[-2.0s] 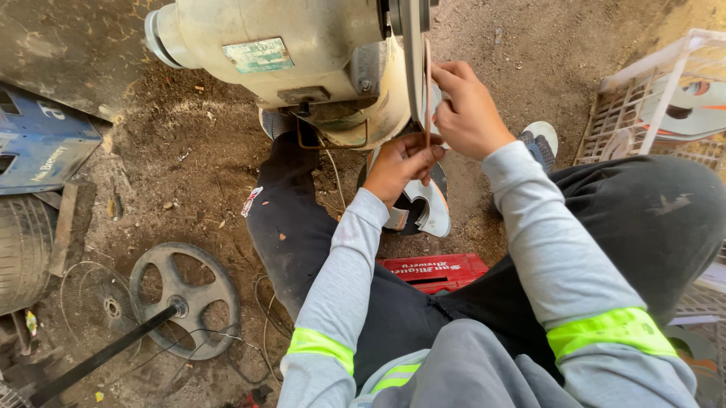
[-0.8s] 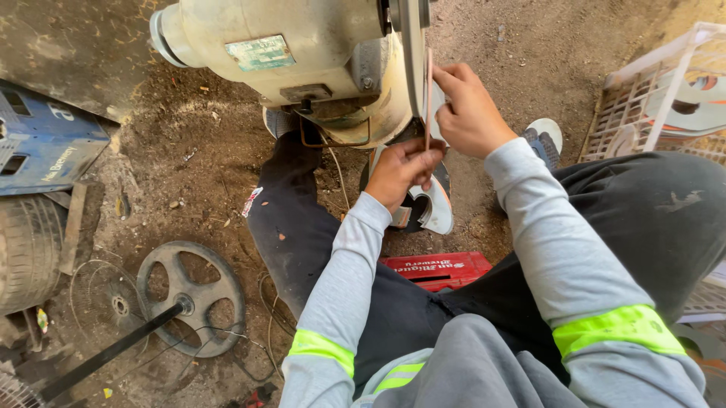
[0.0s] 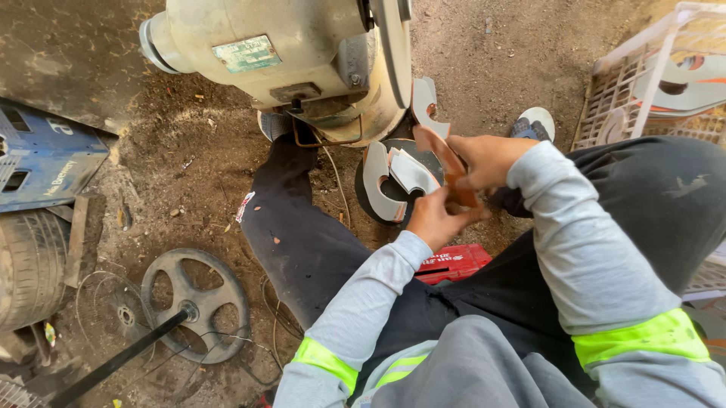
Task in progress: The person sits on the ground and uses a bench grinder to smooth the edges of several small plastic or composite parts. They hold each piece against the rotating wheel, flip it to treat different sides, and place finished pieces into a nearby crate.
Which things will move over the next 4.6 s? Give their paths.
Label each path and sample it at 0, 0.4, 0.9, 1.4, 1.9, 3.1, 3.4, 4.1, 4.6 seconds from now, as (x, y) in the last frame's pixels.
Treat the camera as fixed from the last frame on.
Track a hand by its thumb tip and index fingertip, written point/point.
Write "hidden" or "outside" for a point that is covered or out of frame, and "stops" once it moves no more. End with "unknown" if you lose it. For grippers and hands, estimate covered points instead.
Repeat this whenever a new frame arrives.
flat curved copper-coloured piece: (449, 164) (445, 154) (414, 89) (418, 133) (414, 91) (427, 136) (416, 101) (431, 125) (419, 107)
left hand: (483, 215)/(460, 202) (454, 198)/(426, 140) (440, 137)/(435, 123) (440, 174)/(415, 148) (438, 142)/(436, 127) (451, 185)/(426, 157) (445, 151)/(435, 133) (454, 174)/(429, 143) (441, 154)/(438, 140)
right hand: (454, 184)/(449, 156) (459, 129)/(451, 110) (438, 98)/(410, 66) (453, 127)/(428, 118) (439, 92)/(411, 66) (454, 128)/(434, 126) (439, 98)/(415, 79) (460, 111)/(438, 111) (437, 104)/(418, 86)

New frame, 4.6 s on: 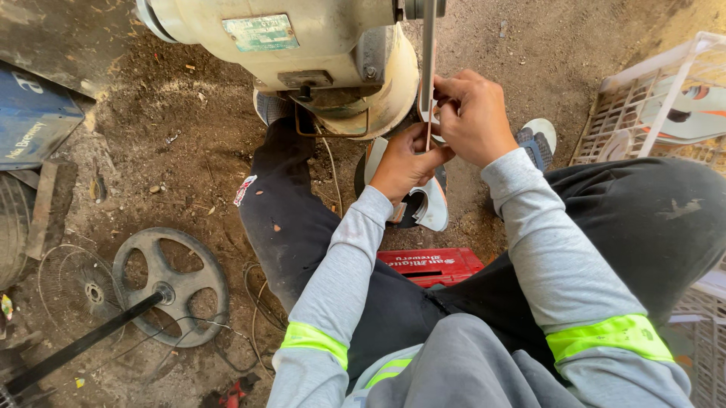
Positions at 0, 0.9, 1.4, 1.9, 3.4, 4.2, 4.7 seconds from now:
flat curved copper-coloured piece: (431, 104) (430, 109) (432, 100) (448, 143) (428, 102) (428, 115) (436, 95)
left hand: (449, 154)/(446, 139) (451, 162)/(444, 147) (455, 151)/(443, 131) (423, 181)/(413, 144) (438, 159)/(441, 142) (440, 173)/(441, 157) (446, 152)/(449, 134)
right hand: (451, 102)/(433, 82) (453, 110)/(434, 97) (455, 95)/(437, 75) (496, 115)/(467, 119) (451, 112)/(433, 65) (455, 115)/(433, 81) (460, 98)/(442, 62)

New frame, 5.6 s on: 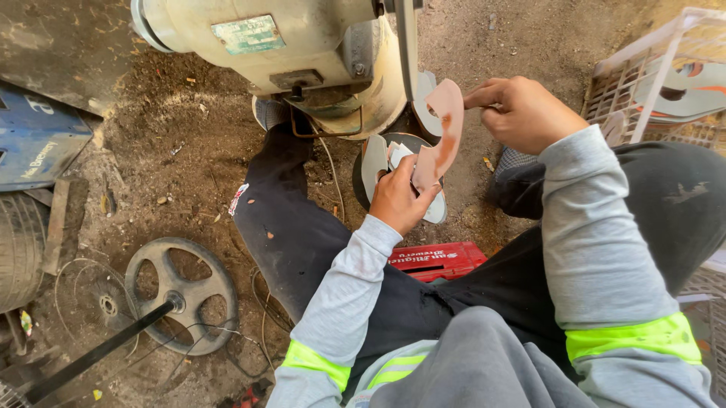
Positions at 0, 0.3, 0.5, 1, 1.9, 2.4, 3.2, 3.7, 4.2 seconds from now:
flat curved copper-coloured piece: (447, 134) (432, 107) (419, 88) (452, 134) (448, 136) (433, 180) (423, 90) (417, 98) (422, 92)
left hand: (439, 188)/(419, 158) (441, 163)/(441, 145) (428, 144)/(433, 129) (428, 182)/(415, 150) (428, 177)/(416, 147) (421, 190)/(424, 161) (436, 148)/(438, 116) (426, 159)/(433, 133) (435, 151)/(436, 118)
right hand: (490, 114)/(468, 103) (456, 94)/(434, 69) (440, 89)/(419, 50) (499, 99)/(483, 87) (462, 148)/(453, 95) (439, 182)/(449, 168) (443, 84)/(426, 66) (435, 96)/(421, 72) (444, 86)/(425, 68)

